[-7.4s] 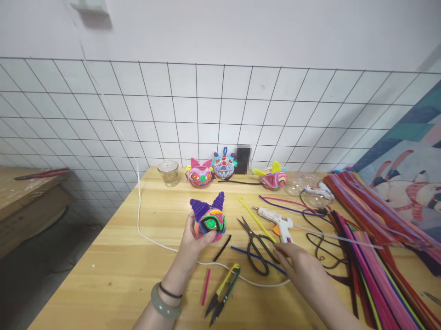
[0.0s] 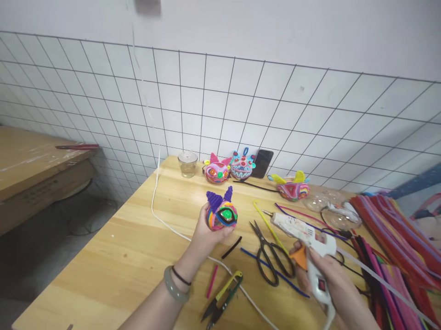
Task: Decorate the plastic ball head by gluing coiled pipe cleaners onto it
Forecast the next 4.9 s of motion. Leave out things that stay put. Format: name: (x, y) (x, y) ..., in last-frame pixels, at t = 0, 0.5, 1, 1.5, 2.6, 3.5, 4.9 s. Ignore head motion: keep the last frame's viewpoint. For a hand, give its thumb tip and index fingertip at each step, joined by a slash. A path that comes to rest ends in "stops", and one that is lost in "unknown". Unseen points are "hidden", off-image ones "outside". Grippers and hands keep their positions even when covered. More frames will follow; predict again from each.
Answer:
colorful ball head with purple ears: (222, 214) (219, 213) (219, 214) (227, 218) (237, 229) (241, 234) (242, 237)
white hot glue gun: (310, 242) (303, 230) (298, 232) stops
yellow pipe cleaner: (269, 225) (269, 225) (259, 207) (261, 213) (246, 234) (274, 237) (251, 239)
left hand: (233, 227)/(216, 202) (232, 225)/(215, 203) (231, 226)/(213, 201) (227, 221)/(221, 205) (226, 218)/(229, 213) (235, 223)/(237, 217) (233, 223)/(237, 218)
right hand: (303, 246)/(293, 257) (295, 232)/(305, 246) (256, 217)/(258, 210) (268, 234)/(263, 247) (253, 259)/(242, 247) (268, 248)/(262, 244) (256, 259)/(249, 261)

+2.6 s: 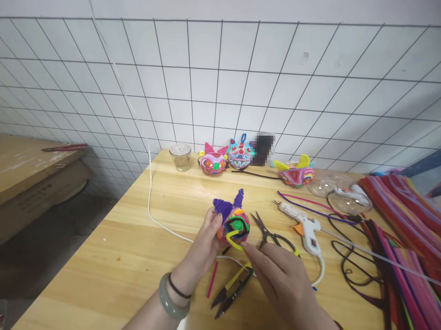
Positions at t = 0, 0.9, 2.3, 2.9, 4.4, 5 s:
colorful ball head with purple ears: (234, 225) (240, 231) (240, 234) (238, 232) (240, 233) (242, 232)
yellow pipe cleaner: (238, 246) (277, 249) (244, 255) (258, 261) (318, 279) (297, 274)
left hand: (222, 215)/(226, 209) (232, 219)/(235, 212) (230, 219)/(235, 213) (232, 220)/(231, 213) (236, 231)/(234, 227) (238, 234)/(228, 215)
right hand: (254, 258)/(240, 246) (271, 246)/(263, 242) (257, 262)/(248, 265) (268, 262)/(260, 254) (253, 257)/(247, 256) (249, 259)/(243, 255)

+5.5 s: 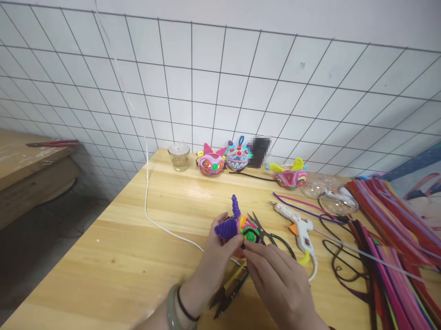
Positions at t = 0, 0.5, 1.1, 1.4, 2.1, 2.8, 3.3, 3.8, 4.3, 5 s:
colorful ball head with purple ears: (244, 233) (244, 232) (244, 234) (243, 234) (244, 235) (244, 238) (245, 239) (245, 241) (248, 247) (247, 253)
yellow pipe cleaner: (305, 259) (305, 261) (303, 261) (303, 261) (304, 260) (303, 263) (248, 253) (251, 253) (253, 258) (250, 260)
left hand: (242, 235)/(228, 215) (243, 235)/(230, 217) (244, 236)/(239, 229) (245, 234)/(241, 229) (244, 232)/(241, 224) (246, 235)/(242, 229) (247, 236)/(244, 231) (246, 236)/(243, 228) (250, 240)/(246, 233) (250, 244)/(246, 234)
right hand: (250, 257)/(241, 254) (252, 255)/(241, 255) (249, 254)/(239, 255) (247, 256)/(238, 255) (253, 254)/(245, 251) (254, 250)/(247, 255) (255, 251)/(252, 257) (258, 252)/(258, 264) (260, 254)/(260, 266) (257, 261)/(258, 267)

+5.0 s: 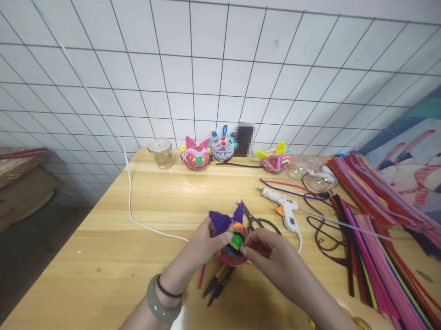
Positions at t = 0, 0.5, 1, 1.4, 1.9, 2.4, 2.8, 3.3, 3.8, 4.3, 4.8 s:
left hand: (235, 233)/(232, 223) (237, 236)/(233, 224) (235, 235)/(237, 220) (237, 239)/(236, 222) (238, 241)/(234, 218) (237, 242)/(234, 218) (239, 242)/(234, 217) (237, 238)/(237, 217) (245, 252)/(237, 223) (240, 246)/(235, 219) (240, 248)/(235, 220)
right hand: (243, 247)/(244, 253) (244, 251)/(234, 234) (245, 253)/(231, 234) (245, 252)/(231, 233) (243, 251)/(231, 231) (244, 251)/(232, 235) (242, 252)/(235, 234) (241, 252)/(240, 236) (240, 252)/(241, 237) (248, 254)/(242, 240) (247, 253)/(243, 249)

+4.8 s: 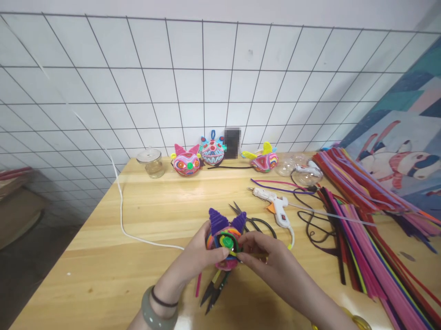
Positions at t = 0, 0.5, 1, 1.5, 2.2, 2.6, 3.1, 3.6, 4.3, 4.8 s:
colorful ball head with purple ears: (225, 244) (210, 224) (203, 218) (202, 218) (198, 215) (198, 214) (198, 215) (207, 221) (211, 225) (212, 228)
yellow pipe cleaner: (234, 254) (247, 224) (237, 211) (236, 210) (230, 205) (229, 207) (230, 206) (241, 218) (217, 263) (243, 277)
left hand: (231, 250)/(227, 223) (216, 229)/(206, 209) (206, 222)/(195, 206) (204, 221)/(192, 204) (201, 218)/(190, 204) (201, 218)/(190, 204) (201, 217)/(190, 206) (207, 227)/(200, 208) (214, 231)/(206, 211) (210, 237)/(207, 214)
right hand: (239, 254)/(236, 250) (264, 251)/(262, 252) (257, 264)/(251, 260) (255, 263)/(251, 264) (253, 269)/(246, 260) (261, 247)/(257, 249) (259, 239)/(257, 239) (257, 234)/(251, 228) (231, 299)/(208, 280) (274, 240)/(277, 252)

